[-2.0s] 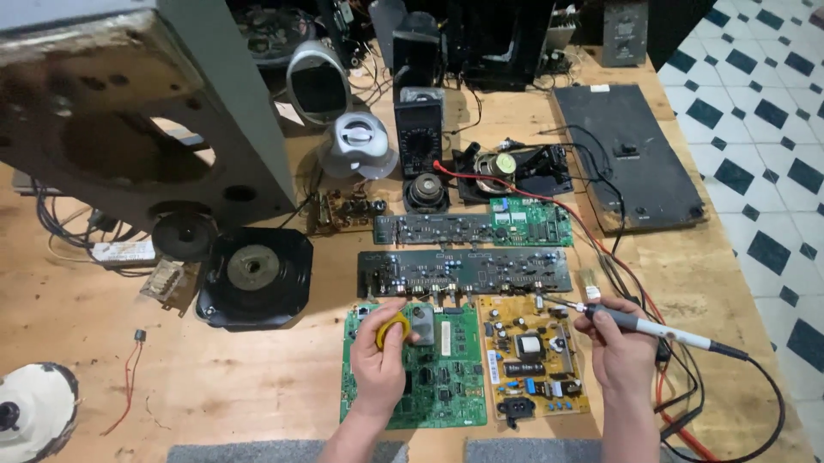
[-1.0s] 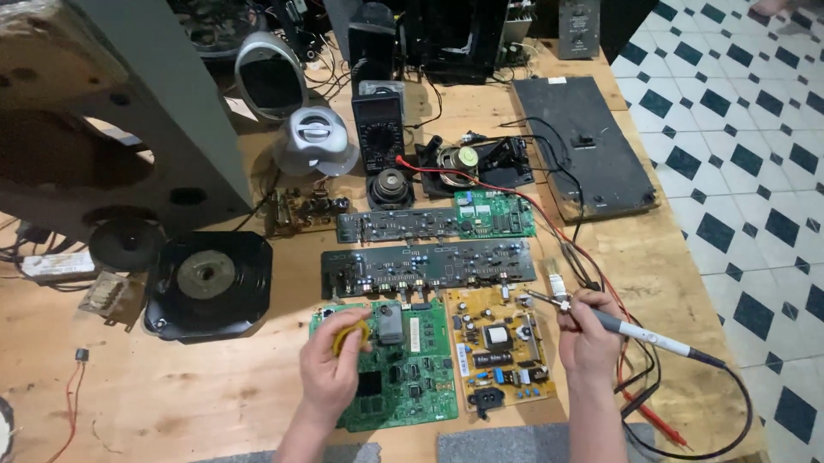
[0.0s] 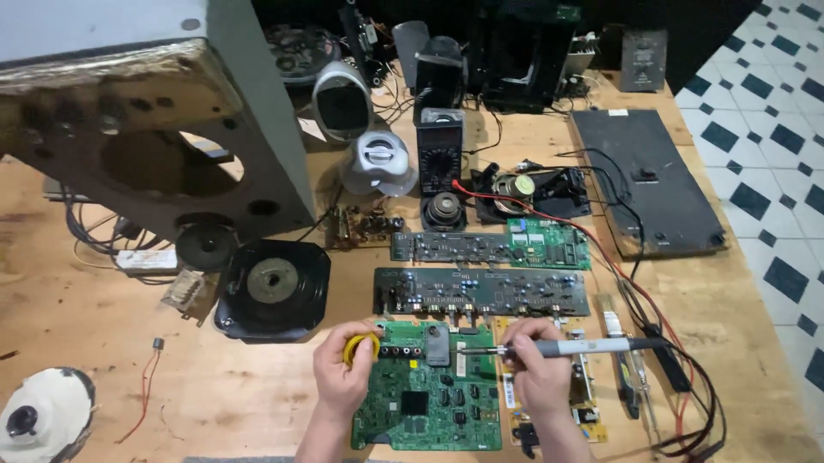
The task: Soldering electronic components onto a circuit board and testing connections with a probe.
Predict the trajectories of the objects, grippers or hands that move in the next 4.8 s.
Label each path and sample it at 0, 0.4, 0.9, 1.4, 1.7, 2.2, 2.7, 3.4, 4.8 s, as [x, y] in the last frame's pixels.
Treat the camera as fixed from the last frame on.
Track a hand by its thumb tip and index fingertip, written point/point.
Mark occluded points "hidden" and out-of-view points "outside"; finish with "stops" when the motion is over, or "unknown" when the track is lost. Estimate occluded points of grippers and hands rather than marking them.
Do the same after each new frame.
gray and white soldering iron: [566, 347] [567, 343] [555, 339] [533, 354] [529, 354] [528, 357] [528, 358] [528, 360] [551, 356]
yellow solder wire spool: [360, 347] [404, 355] [399, 356] [405, 365] stops
left hand: [366, 339]/[374, 332] [409, 351]/[420, 343] [403, 348]/[410, 339] [415, 357]/[420, 347] stops
right hand: [516, 335]/[518, 341] [516, 326]/[520, 334] [504, 322]/[507, 326] [482, 335]/[486, 339] [480, 335]/[485, 340] [478, 336]/[483, 341] [479, 339]/[484, 343] [478, 338]/[482, 345] [494, 337]/[498, 337]

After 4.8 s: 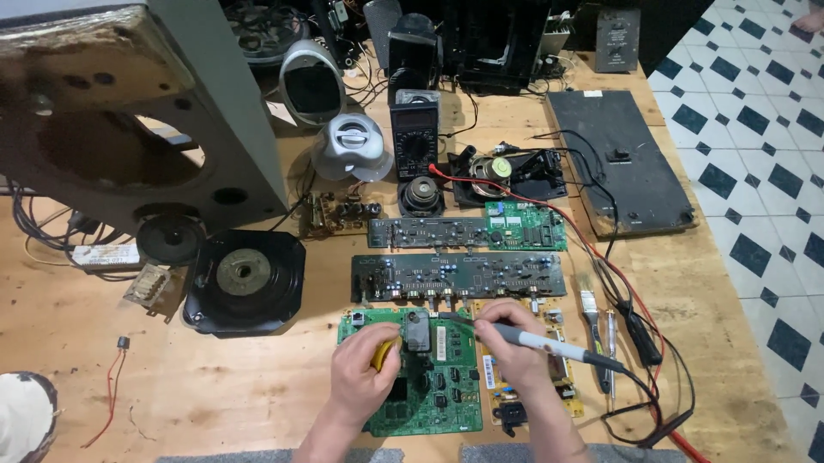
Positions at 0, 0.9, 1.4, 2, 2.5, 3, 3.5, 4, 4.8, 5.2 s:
yellow solder wire spool: [384, 354] [405, 356] [405, 357] [405, 357] [403, 356] [401, 355] stops
left hand: [394, 345]/[398, 333] [413, 349]/[417, 338] [416, 350]/[418, 339] [416, 350]/[419, 340] [413, 349]/[417, 341] [410, 348]/[415, 338] [407, 347]/[410, 336] [407, 348]/[410, 342] [401, 350]/[405, 345] [401, 349]/[404, 345]

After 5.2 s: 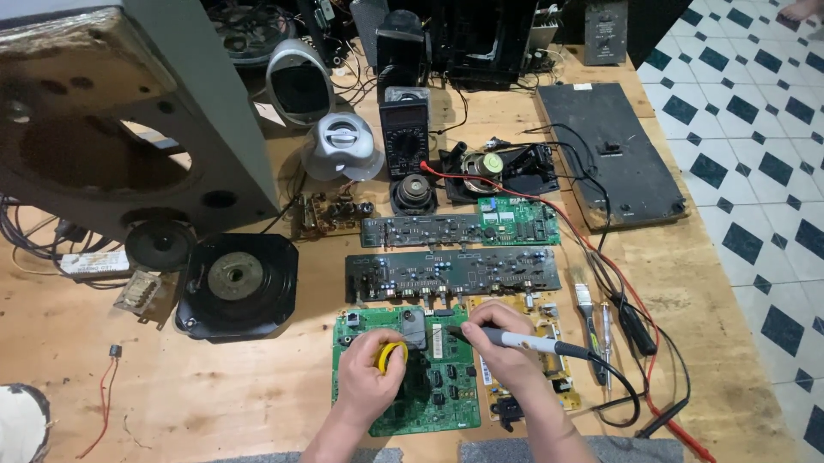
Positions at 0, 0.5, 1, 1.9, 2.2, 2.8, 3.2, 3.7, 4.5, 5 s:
gray and white soldering iron: [512, 338] [513, 338] [513, 338] [516, 337] [517, 337] [521, 335] [522, 335] [523, 334] [527, 334] [530, 332]
right hand: [463, 322]/[469, 335] [463, 323]/[471, 335] [465, 323]/[472, 334] [469, 319]/[474, 333] [467, 320]/[473, 333] [474, 316]/[478, 331] stops

